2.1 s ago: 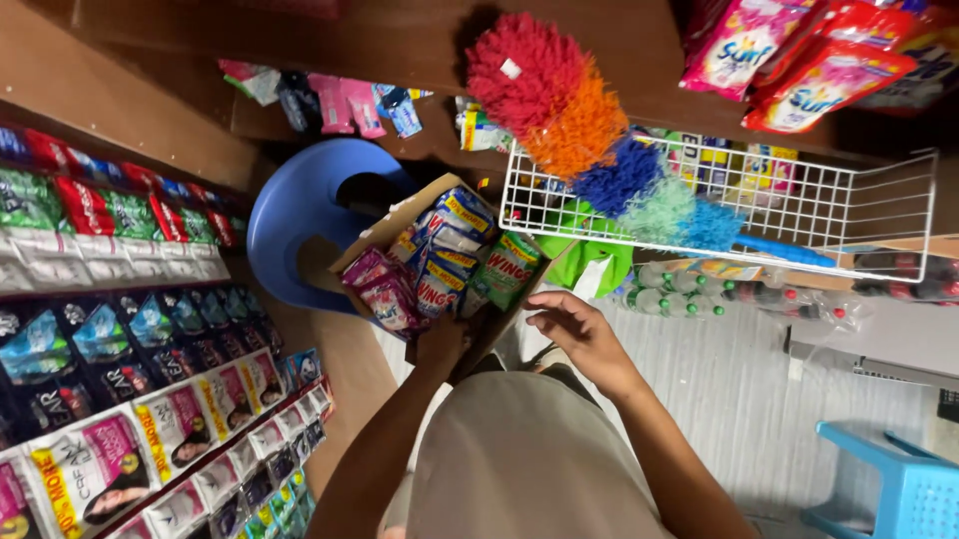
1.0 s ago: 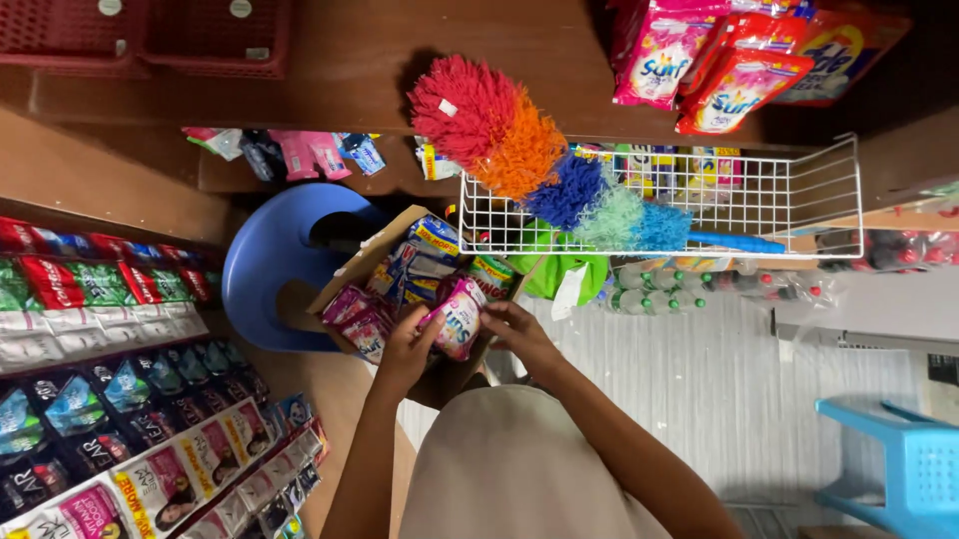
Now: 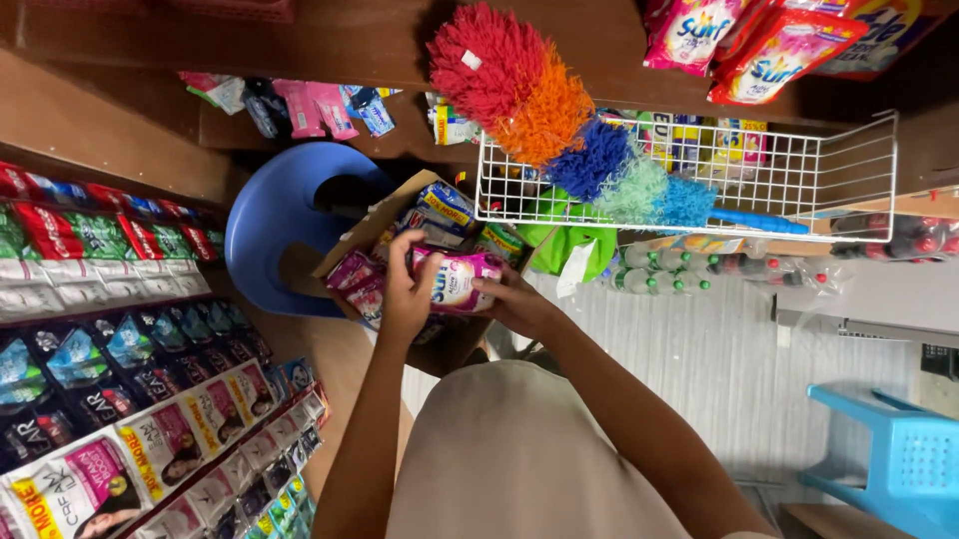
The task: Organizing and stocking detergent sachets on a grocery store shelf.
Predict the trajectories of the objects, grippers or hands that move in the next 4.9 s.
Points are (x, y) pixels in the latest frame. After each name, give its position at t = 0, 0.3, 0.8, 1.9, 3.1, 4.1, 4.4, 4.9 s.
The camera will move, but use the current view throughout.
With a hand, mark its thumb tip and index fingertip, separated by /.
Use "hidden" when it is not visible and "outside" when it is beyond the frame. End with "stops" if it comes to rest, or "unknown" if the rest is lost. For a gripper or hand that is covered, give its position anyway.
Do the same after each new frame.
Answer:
pink Surf sachet strip: (457, 281) (461, 270) (422, 269) (486, 305) (455, 284) (488, 314) (432, 274) (437, 295)
multicolored feather duster: (575, 147) (575, 147) (575, 147) (575, 147) (462, 221) (500, 238) (539, 220) (471, 297)
left hand: (437, 259)/(427, 243) (480, 315)/(447, 249) (331, 273)/(339, 248) (487, 341)/(494, 302) (343, 246)/(440, 189) (443, 264)/(462, 250) (385, 265)/(402, 218) (331, 275)/(377, 214)
right hand: (476, 284)/(467, 259) (487, 266)/(480, 246) (510, 255)/(482, 259) (505, 286)/(474, 267) (567, 254)/(551, 235) (533, 318)/(539, 246) (585, 299)/(584, 283) (540, 330)/(531, 308)

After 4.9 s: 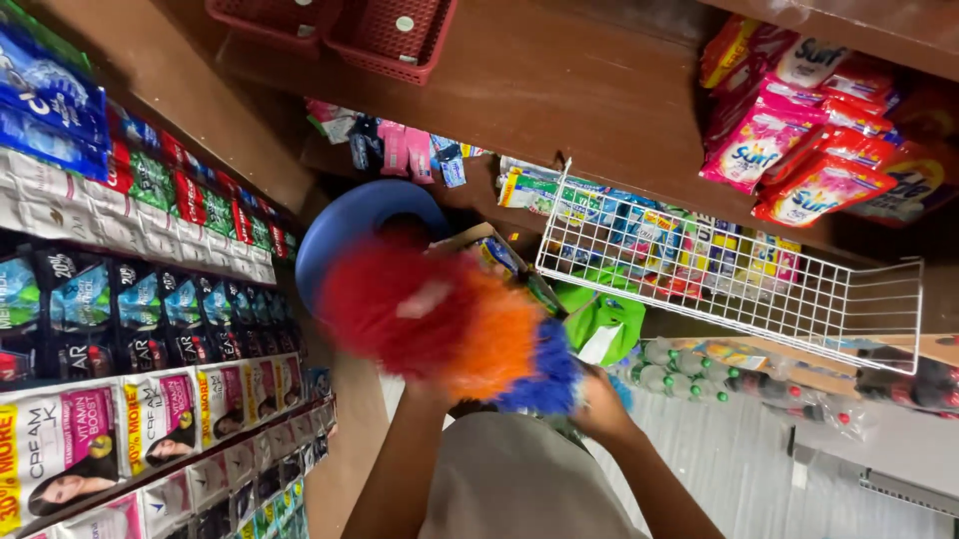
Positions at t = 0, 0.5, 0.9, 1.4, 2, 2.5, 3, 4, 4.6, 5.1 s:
pink Surf sachet strip: (476, 334) (477, 354) (490, 380) (459, 302) (424, 336) (483, 334) (486, 354) hidden (462, 306) (464, 337)
multicolored feather duster: (502, 344) (494, 275) (487, 298) (564, 288) (508, 336) (540, 271) (518, 279) (528, 345) (602, 241) (500, 268)
left hand: (400, 294)/(448, 250) (448, 315)/(480, 289) (457, 333)/(489, 318) (411, 291)/(441, 265) (386, 299)/(419, 266) (431, 310)/(478, 284) (455, 300)/(495, 295) (403, 287)/(447, 261) (351, 294)/(446, 243) (422, 293)/(473, 269)
right hand: (561, 390)/(555, 366) (515, 356)/(524, 318) (528, 373)/(528, 330) (584, 364)/(592, 340) (558, 367)/(554, 339) (526, 349)/(538, 312) (535, 360)/(543, 319) (563, 367)/(552, 344) (597, 329)/(601, 314) (519, 342)/(527, 301)

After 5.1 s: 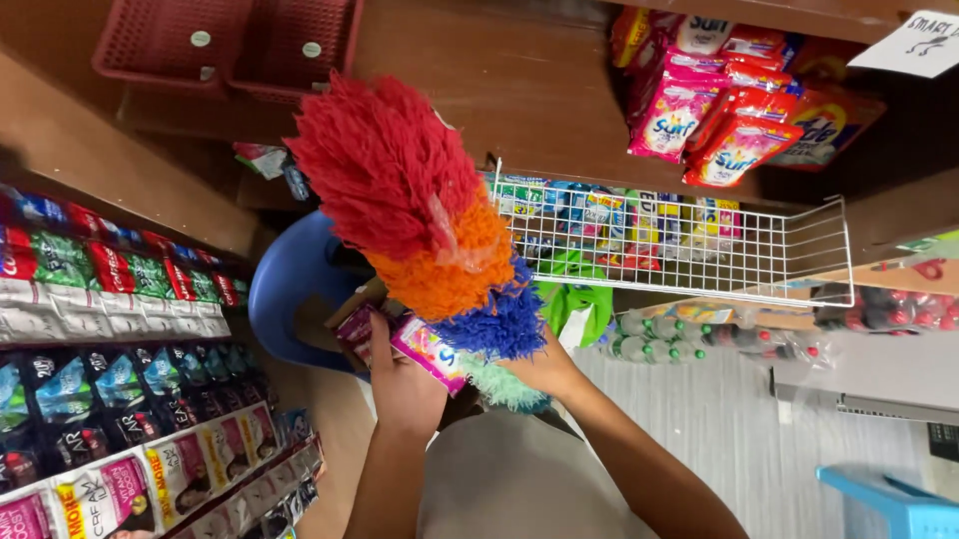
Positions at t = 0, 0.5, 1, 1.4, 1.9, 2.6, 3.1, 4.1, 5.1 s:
pink Surf sachet strip: (429, 352) (449, 392) (399, 304) (414, 313) (410, 317) (450, 367) (429, 326) hidden (414, 318)
multicolored feather duster: (454, 277) (464, 317) (519, 305) (516, 290) (506, 278) (484, 296) (527, 293) (483, 332) (527, 272)
left hand: (375, 317)/(424, 284) (422, 336)/(440, 319) (383, 302)/(410, 275) (367, 310)/(392, 274) (362, 317)/(389, 278) (405, 323)/(442, 301) (364, 310)/(394, 272) (375, 313)/(403, 278) (345, 293)/(397, 255)
right hand: (486, 347)/(488, 305) (508, 377)/(503, 342) (551, 366)/(539, 340) (542, 357)/(534, 333) (535, 356)/(541, 331) (507, 355)/(498, 330) (538, 363)/(532, 341) (536, 362)/(518, 346) (569, 349)/(562, 316)

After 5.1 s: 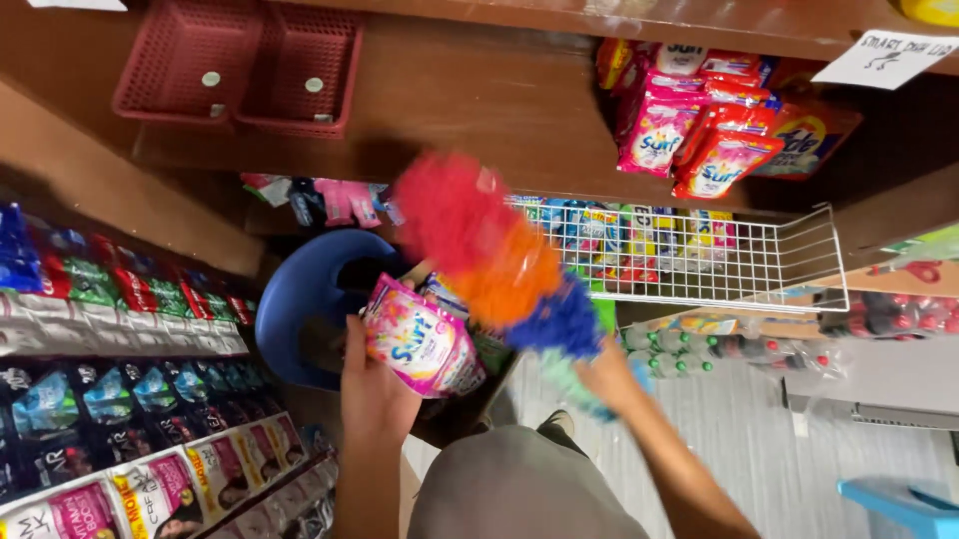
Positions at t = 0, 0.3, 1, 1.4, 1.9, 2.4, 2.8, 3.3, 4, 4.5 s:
pink Surf sachet strip: (417, 338) (416, 333) (423, 331) (431, 332) (437, 394) (427, 420) (422, 399) (401, 384) (379, 359) (361, 365)
multicolored feather duster: (524, 292) (567, 213) (551, 250) (517, 270) stops
left hand: (350, 317)/(398, 279) (346, 312)/(394, 276) (353, 307)/(401, 274) (363, 314)/(395, 282) (421, 405)/(409, 376) (409, 430)/(404, 420) (410, 406)/(390, 392) (394, 388)/(388, 384) (377, 356)/(368, 345) (323, 370)/(334, 354)
right hand: (571, 365)/(561, 333) (636, 279)/(630, 243) (573, 300)/(580, 246) (475, 374)/(462, 363) (441, 391)/(427, 385) (427, 403)/(418, 378) (432, 373)/(427, 359) (413, 362)/(405, 352) (406, 332)/(395, 308) (420, 381)/(400, 349)

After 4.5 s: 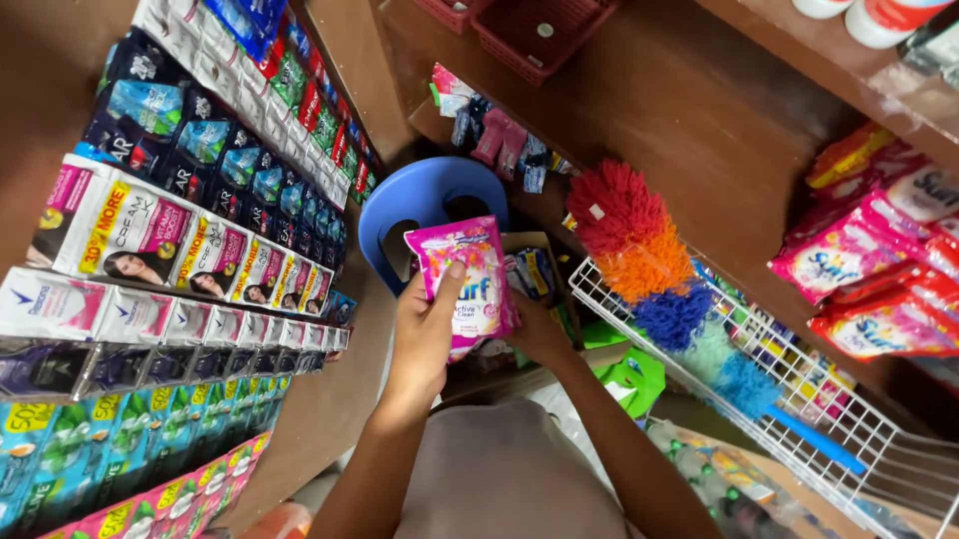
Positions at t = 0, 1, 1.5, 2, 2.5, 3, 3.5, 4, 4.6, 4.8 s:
pink Surf sachet strip: (465, 284) (481, 309) (493, 314) (489, 318) (488, 317) (455, 363) (460, 312) (465, 315) (460, 256) (454, 242)
left hand: (455, 268)/(468, 261) (471, 295)/(474, 296) (483, 317)/(490, 318) (479, 320)/(484, 325) (469, 314)/(473, 318) (477, 331)/(480, 336) (434, 348)/(436, 357) (427, 261)/(446, 251) (423, 230)/(429, 203) (419, 220)/(426, 191)
right hand: (488, 329)/(490, 292) (517, 286)/(513, 247) (507, 300)/(509, 259) (526, 299)/(531, 244) (538, 313)/(547, 252) (509, 306)/(479, 303) (515, 255)/(547, 202) (495, 381)/(498, 369) (497, 393)/(494, 366) (495, 395)/(488, 367)

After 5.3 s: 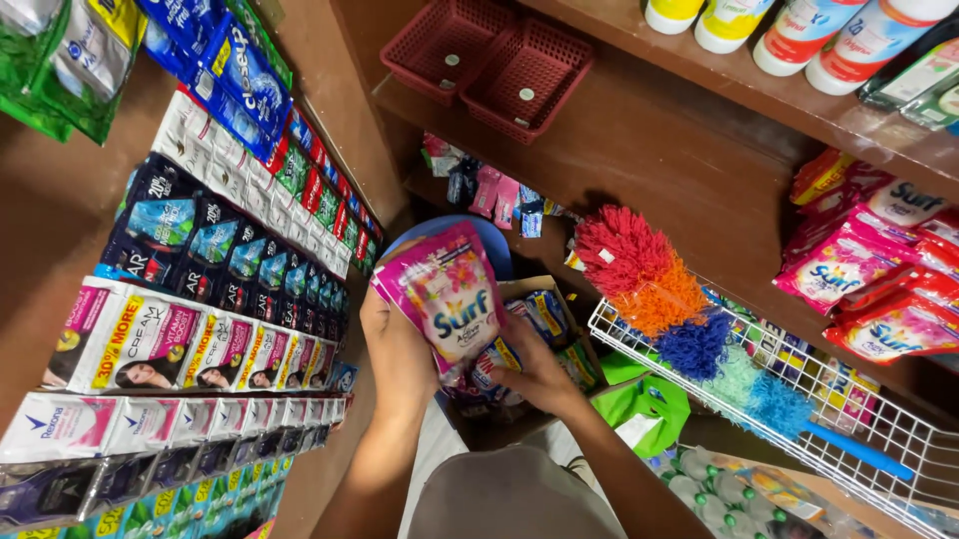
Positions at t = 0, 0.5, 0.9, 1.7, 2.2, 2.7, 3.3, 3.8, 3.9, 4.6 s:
pink Surf sachet strip: (448, 302) (470, 351) (470, 332) (491, 326) (483, 312) (477, 314) (480, 350) (504, 350) (508, 354) (542, 376)
left hand: (414, 277)/(424, 251) (421, 309)/(457, 297) (446, 313)/(445, 291) (469, 312)/(461, 291) (469, 324)/(439, 293) (451, 313)/(434, 283) (447, 321)/(453, 304) (471, 347)/(481, 333) (477, 350)/(488, 340) (519, 359)/(519, 342)
right hand: (494, 368)/(497, 308) (501, 384)/(499, 378) (516, 375)/(511, 377) (521, 387)/(561, 360) (495, 373)/(505, 365) (499, 377)/(510, 382) (540, 346)/(496, 351) (536, 329)/(524, 312) (534, 324)/(520, 314) (563, 347)/(577, 339)

